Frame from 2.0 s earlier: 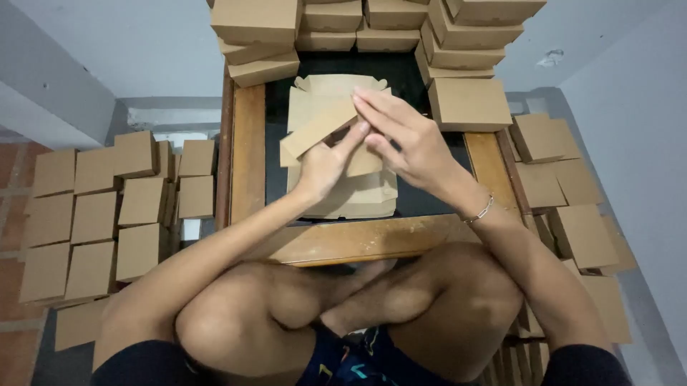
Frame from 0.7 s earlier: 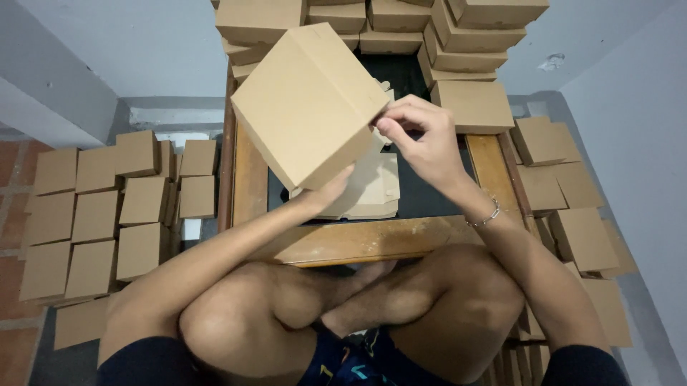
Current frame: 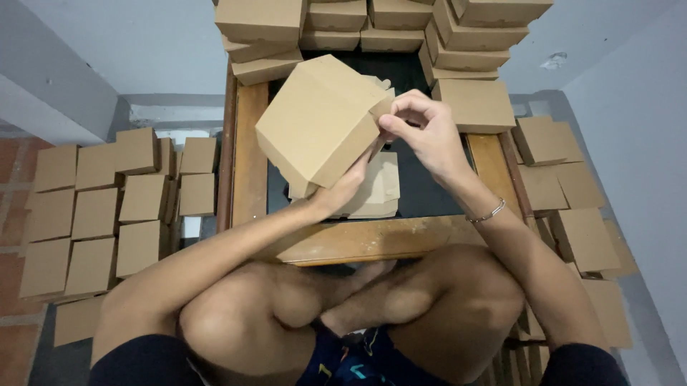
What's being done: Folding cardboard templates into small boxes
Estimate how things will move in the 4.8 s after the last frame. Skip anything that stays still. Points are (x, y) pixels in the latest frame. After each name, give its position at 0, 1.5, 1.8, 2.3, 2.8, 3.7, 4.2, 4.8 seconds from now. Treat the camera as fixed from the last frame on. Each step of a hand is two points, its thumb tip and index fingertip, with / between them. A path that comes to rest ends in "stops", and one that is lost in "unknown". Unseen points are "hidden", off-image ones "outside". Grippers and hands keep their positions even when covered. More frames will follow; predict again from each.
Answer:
partly folded brown cardboard box: (322, 123) (345, 134) (351, 138) (339, 130) (335, 129) (327, 127) (322, 125) (337, 135)
left hand: (373, 153)/(381, 128) (369, 132)/(368, 128) (368, 134)/(365, 125) (366, 136)/(370, 127) (364, 136)/(369, 124) (366, 157)/(356, 147) (367, 146)/(363, 146) (368, 127)/(358, 122)
right hand: (381, 116)/(391, 122) (373, 126)/(387, 122) (387, 114)/(389, 105) (377, 125)/(383, 111) (383, 121)/(385, 109) (373, 137)/(370, 135) (378, 132)/(377, 132) (383, 124)/(379, 122)

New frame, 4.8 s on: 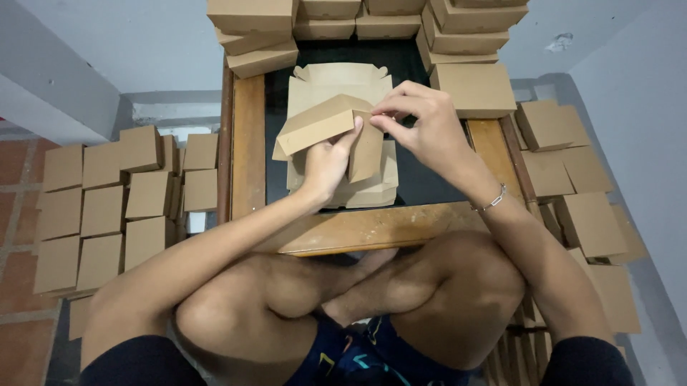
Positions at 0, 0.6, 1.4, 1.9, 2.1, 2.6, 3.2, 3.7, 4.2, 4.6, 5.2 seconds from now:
partly folded brown cardboard box: (333, 131) (323, 135) (317, 120) (336, 127) (337, 130) (325, 138) (337, 137) (337, 125) (330, 130) stops
left hand: (364, 122)/(355, 116) (373, 126)/(376, 137) (316, 85)/(341, 94) (354, 108)/(344, 104) (369, 119)/(359, 111) (378, 123)/(366, 114) (342, 87)/(358, 105) (357, 107)/(359, 99) (362, 117)/(362, 116) (363, 118)/(362, 123) (370, 119)/(369, 119)
right hand: (378, 118)/(373, 115) (371, 128)/(366, 88) (356, 144)/(360, 117) (361, 132)/(378, 92) (376, 112)/(378, 93) (373, 120)/(368, 109) (377, 114)/(373, 108) (397, 94)/(397, 88) (385, 108)/(383, 99) (378, 108)/(379, 102) (381, 106)/(383, 98)

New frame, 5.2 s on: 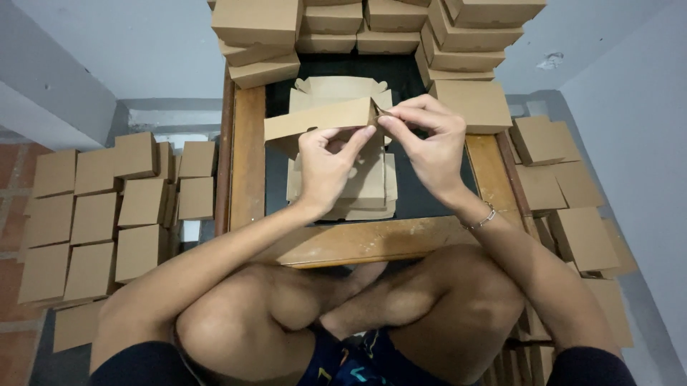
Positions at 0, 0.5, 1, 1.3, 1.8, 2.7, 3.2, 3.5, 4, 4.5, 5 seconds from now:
partly folded brown cardboard box: (335, 143) (335, 134) (331, 138) (332, 139) (324, 125) (341, 138) stops
left hand: (370, 132)/(369, 131) (390, 147)/(379, 100) (393, 157)/(377, 104) (385, 153)/(374, 110) (369, 123)/(355, 98) (375, 167)/(374, 162) (376, 167)/(378, 155) stops
right hand: (381, 119)/(383, 112) (391, 104)/(395, 93) (383, 110)/(386, 108) (378, 115)/(380, 110) (371, 120)/(362, 111) (404, 156)/(399, 158) (391, 164)/(403, 167) (389, 164)/(398, 163) (388, 162)/(402, 163) stops

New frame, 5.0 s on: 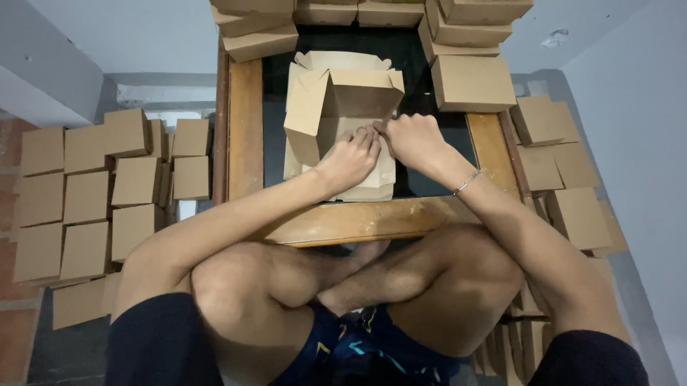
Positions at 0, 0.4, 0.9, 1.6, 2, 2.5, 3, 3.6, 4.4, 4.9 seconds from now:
partly folded brown cardboard box: (340, 116) (341, 116) (339, 115) (331, 107) (331, 106) (327, 101) (331, 107) (328, 119) (332, 126) (331, 127)
left hand: (372, 148)/(375, 134) (372, 148)/(375, 133) (374, 148)/(375, 135) (369, 146)/(367, 131) (352, 74)/(352, 93) (346, 66)/(351, 82) (352, 74)/(353, 97) (364, 91)/(371, 101) (386, 112)/(385, 107) (385, 114)/(384, 107)
right hand: (390, 138)/(401, 140) (390, 138)/(399, 140) (391, 136)/(395, 134) (395, 92)/(390, 72) (399, 94)/(390, 87) (399, 95)/(393, 93) (388, 101)/(389, 94) (385, 100)/(381, 101) (392, 100)/(383, 100) (390, 97)/(384, 100)

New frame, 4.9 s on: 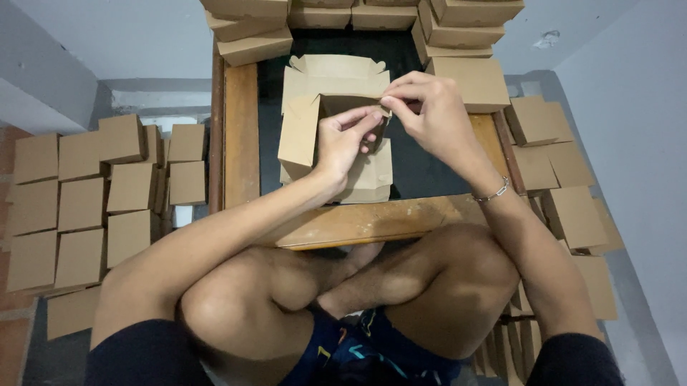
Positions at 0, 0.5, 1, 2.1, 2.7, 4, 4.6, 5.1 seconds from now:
left hand: (382, 115)/(381, 108) (381, 116)/(377, 109) (376, 114)/(378, 105) (371, 110)/(376, 96) (366, 106)/(372, 91) (374, 164)/(365, 163) (368, 178)/(365, 179) (367, 178)/(364, 180)
right hand: (388, 98)/(382, 101) (389, 96)/(384, 105) (389, 100)/(383, 105) (394, 100)/(390, 93) (388, 100)/(388, 94) (380, 113)/(380, 113) (373, 112)/(382, 113) (374, 113)/(382, 117)

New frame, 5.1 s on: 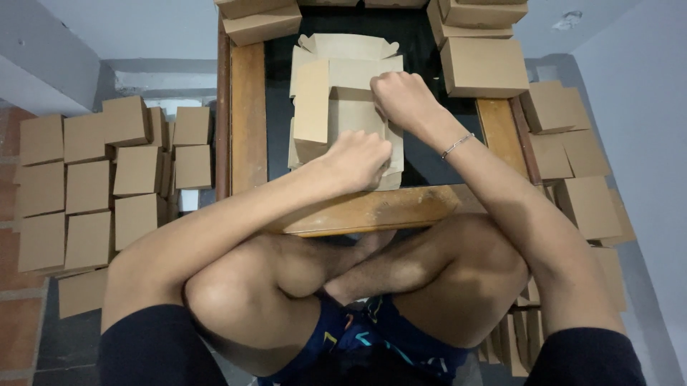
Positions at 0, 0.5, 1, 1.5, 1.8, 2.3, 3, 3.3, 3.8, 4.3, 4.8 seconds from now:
partly folded brown cardboard box: (339, 114) (339, 112) (330, 108) (332, 106) (333, 104) (336, 104) (339, 104) (337, 105) (337, 102) (349, 111) (358, 104)
left hand: (374, 167)/(370, 168) (372, 159)/(369, 159) (369, 158)/(368, 151) (369, 150)/(370, 151) (366, 151)/(366, 148) (368, 154)/(365, 153) (372, 151)/(366, 151) (376, 151)/(367, 154) (365, 155)/(358, 152) (346, 126)/(351, 60) (330, 122)/(332, 34)
right hand: (382, 100)/(390, 104) (381, 87)/(381, 82) (386, 91)/(380, 90) (367, 76)/(371, 78) (376, 79)/(379, 77) (376, 78)/(386, 79) (373, 78)/(378, 81) (372, 75)/(378, 78) (378, 72)/(383, 75) (378, 82)/(381, 84) (397, 70)/(395, 72)

